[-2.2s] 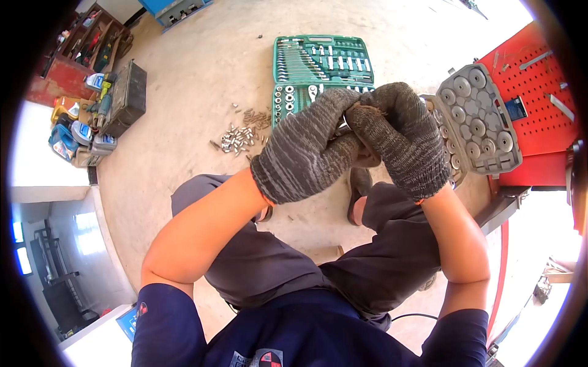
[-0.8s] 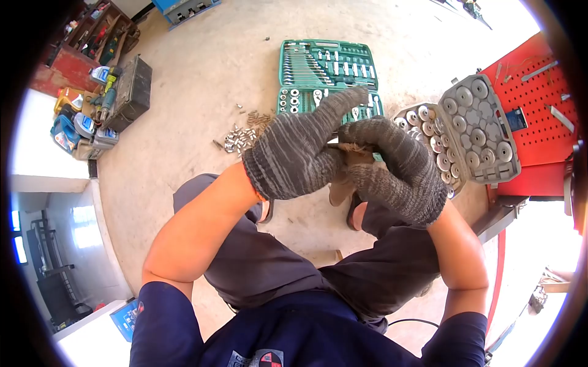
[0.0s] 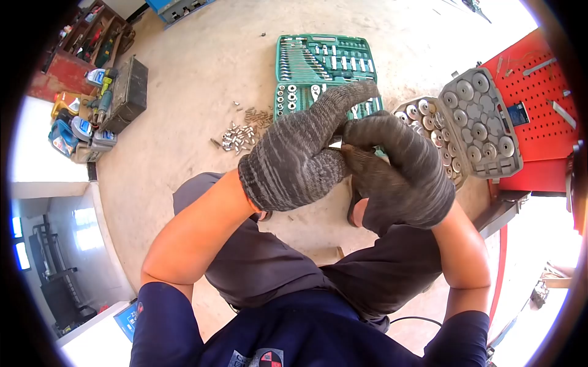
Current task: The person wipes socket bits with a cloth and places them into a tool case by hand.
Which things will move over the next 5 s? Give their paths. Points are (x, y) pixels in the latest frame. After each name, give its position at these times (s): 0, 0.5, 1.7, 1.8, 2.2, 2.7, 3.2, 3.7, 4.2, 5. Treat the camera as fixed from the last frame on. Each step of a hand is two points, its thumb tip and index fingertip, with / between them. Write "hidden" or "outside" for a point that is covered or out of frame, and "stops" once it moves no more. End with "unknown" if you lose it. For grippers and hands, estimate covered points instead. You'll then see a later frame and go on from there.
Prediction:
brown cloth rag: (358, 161) (359, 180) (346, 193) (354, 204) (356, 178) (351, 190) (359, 175) (377, 161) (375, 124) (355, 123)
chrome socket: (335, 144) (348, 148) hidden hidden (340, 123) (337, 117) (335, 110) (332, 103) (333, 115) (334, 132)
left hand: (358, 164)/(374, 92) (352, 158)/(384, 93) (348, 108)/(358, 81) (354, 106)/(364, 77) (354, 106)/(368, 94) (357, 94)/(367, 69) (359, 81)/(364, 75) (343, 64)/(374, 70) (367, 99)/(366, 88) (347, 98)/(353, 104)
right hand: (356, 163)/(354, 144) (357, 175)/(349, 135) (350, 163)/(345, 140) (363, 142)/(350, 131) (355, 141)/(359, 118) (362, 125)/(354, 125) (361, 131)/(361, 116) (381, 102)/(386, 111) (402, 80)/(387, 76) (361, 125)/(365, 74)

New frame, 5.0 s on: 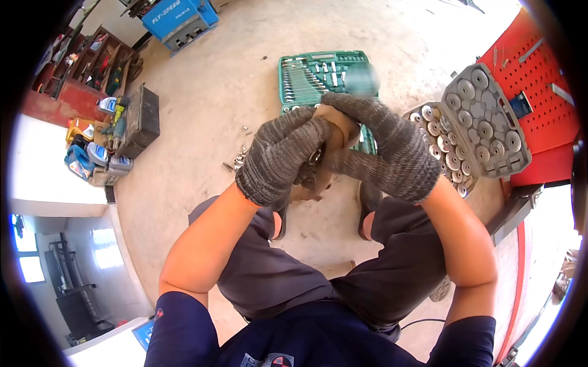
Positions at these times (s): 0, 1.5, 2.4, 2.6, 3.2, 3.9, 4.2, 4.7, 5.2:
brown cloth rag: (333, 147) (326, 188) (322, 188) (327, 184) (324, 180) (334, 174) (344, 197) (348, 199) (333, 190)
chrome socket: (315, 157) hidden hidden hidden hidden hidden hidden (308, 130) (299, 142)
left hand: (322, 125)/(332, 128) (311, 127)/(317, 99) (312, 131)/(319, 111) (312, 125)/(317, 105) (312, 124)/(317, 110) (313, 131)/(316, 116) (317, 137)/(315, 116) (325, 153)/(306, 107) (297, 120)/(311, 103)
right hand: (339, 148)/(335, 99) (311, 153)/(308, 134) (327, 163)/(308, 134) (320, 153)/(314, 128) (318, 159)/(317, 128) (320, 153)/(320, 128) (350, 142)/(342, 128) (338, 150)/(328, 119) (321, 158)/(320, 135)

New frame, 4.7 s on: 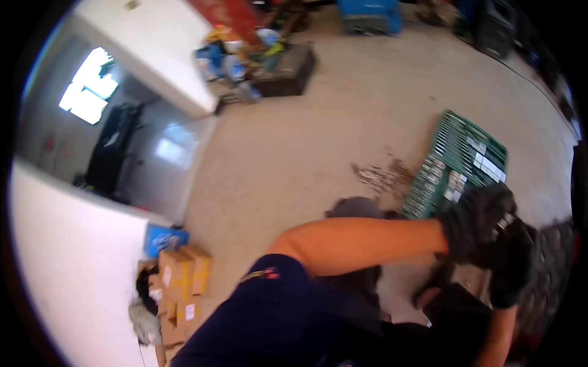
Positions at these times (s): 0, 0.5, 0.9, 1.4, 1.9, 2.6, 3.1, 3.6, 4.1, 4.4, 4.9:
brown cloth rag: (470, 275) (446, 263) (441, 262) (441, 257) (442, 262) (456, 264) (437, 261) (420, 260) stops
chrome socket: (504, 222) (502, 229) (503, 231) (504, 233) (511, 229) (511, 227) (501, 213) (502, 227) (504, 222) (502, 216) (483, 175)
left hand: (501, 243)/(514, 208) (514, 218)/(518, 209) (506, 234)/(517, 224) (517, 217)/(513, 221) (514, 220)/(520, 209) (513, 218)/(518, 216) (508, 188)/(513, 211) (494, 236)/(508, 216) (493, 226)/(503, 203) (493, 220)/(500, 198) (484, 178)/(482, 174)
right hand: (501, 244)/(514, 222) (499, 244)/(505, 230) (495, 255)/(501, 237) (499, 254)/(510, 245) (513, 242)/(518, 231) (523, 239)/(521, 231) (504, 263)/(504, 253) (503, 243)/(509, 225) (500, 239)/(508, 214) (503, 226)/(500, 210) (490, 174)/(484, 174)

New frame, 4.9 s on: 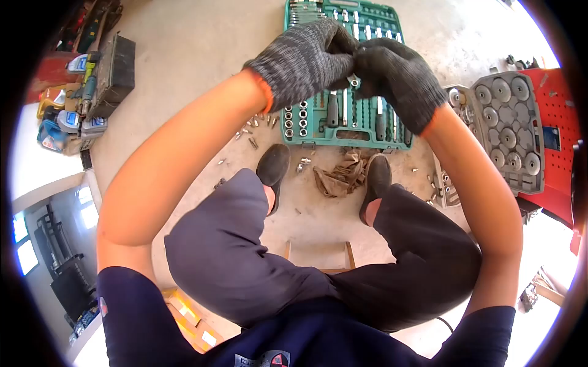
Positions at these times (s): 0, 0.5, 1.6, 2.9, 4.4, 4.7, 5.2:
brown cloth rag: (340, 176) (340, 176) (340, 176) (340, 176) (488, 246) (486, 257) (477, 210)
chrome socket: (355, 59) (356, 70) (352, 82) (352, 82) hidden hidden hidden
chrome socket: (306, 161) (306, 161) (306, 161) (305, 159) (495, 268) (505, 252) (523, 219)
left hand: (357, 63)/(352, 56) (303, 104)/(304, 103) (305, 128)/(307, 127) (292, 150)/(298, 143) (524, 275)/(505, 222) unknown
right hand: (366, 53)/(356, 55) (362, 69)/(360, 71) (362, 90)/(362, 95) (298, 160)/(301, 155) (548, 303)/(554, 267) (527, 309)/(568, 237) (556, 206)/(550, 157)

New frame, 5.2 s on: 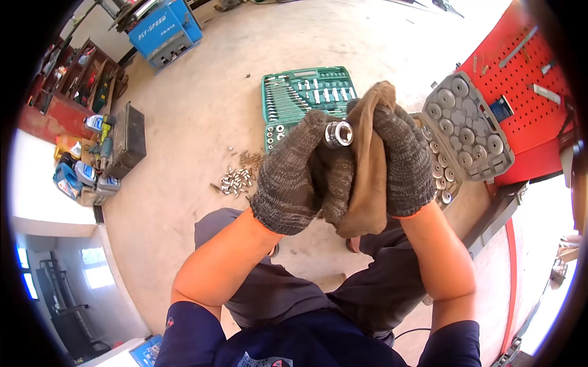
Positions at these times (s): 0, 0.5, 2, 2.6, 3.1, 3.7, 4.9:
brown cloth rag: (367, 165) (349, 161) (331, 180) (335, 175) (340, 161) (350, 153) (331, 193)
chrome socket: (339, 134) (315, 138) (316, 145) (303, 148) (301, 148) (303, 156) (279, 167)
left hand: (310, 114)/(348, 126) (298, 134)/(322, 131) (299, 129)/(310, 124) (289, 128)/(318, 140) (281, 122)/(311, 126) (327, 161)/(319, 130) (313, 161)/(306, 130)
right hand: (381, 119)/(366, 104) (339, 145)/(336, 113) (334, 161)/(343, 140) (325, 175)/(333, 154) (326, 166)/(333, 142) (372, 137)/(371, 118) (334, 163)/(327, 151)

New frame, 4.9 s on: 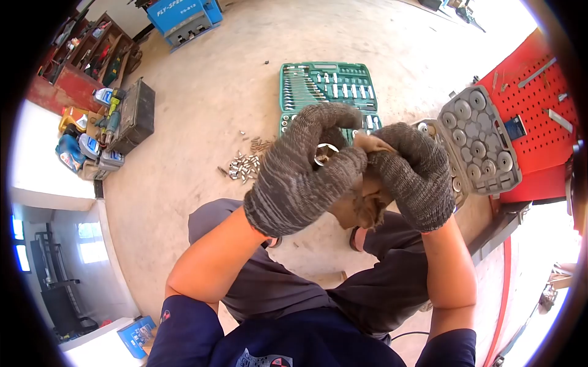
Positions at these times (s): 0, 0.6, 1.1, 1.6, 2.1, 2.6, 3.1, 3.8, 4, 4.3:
brown cloth rag: (363, 188) (367, 178) (366, 154) (340, 200) (371, 184) (357, 196) (345, 187) (326, 201) (341, 188) (347, 207)
chrome socket: (326, 154) (330, 156) (333, 157) (333, 159) (334, 160) (343, 158) hidden hidden hidden hidden
left hand: (354, 153)/(350, 120) (368, 172)/(380, 134) (360, 154)/(359, 136) (343, 159)/(349, 134) (326, 174)/(359, 129) (327, 168)/(356, 126) (336, 159)/(343, 132) (329, 149)/(326, 139) (322, 138)/(331, 128) (332, 145)/(334, 130)
right hand: (375, 158)/(366, 145) (388, 146)/(381, 124) (376, 156)/(383, 100) (364, 154)/(354, 152) (363, 172)/(358, 159) (355, 179)/(364, 154) (356, 183)/(349, 169) (344, 192)/(335, 163) (346, 168)/(342, 157) (340, 182)/(335, 166)

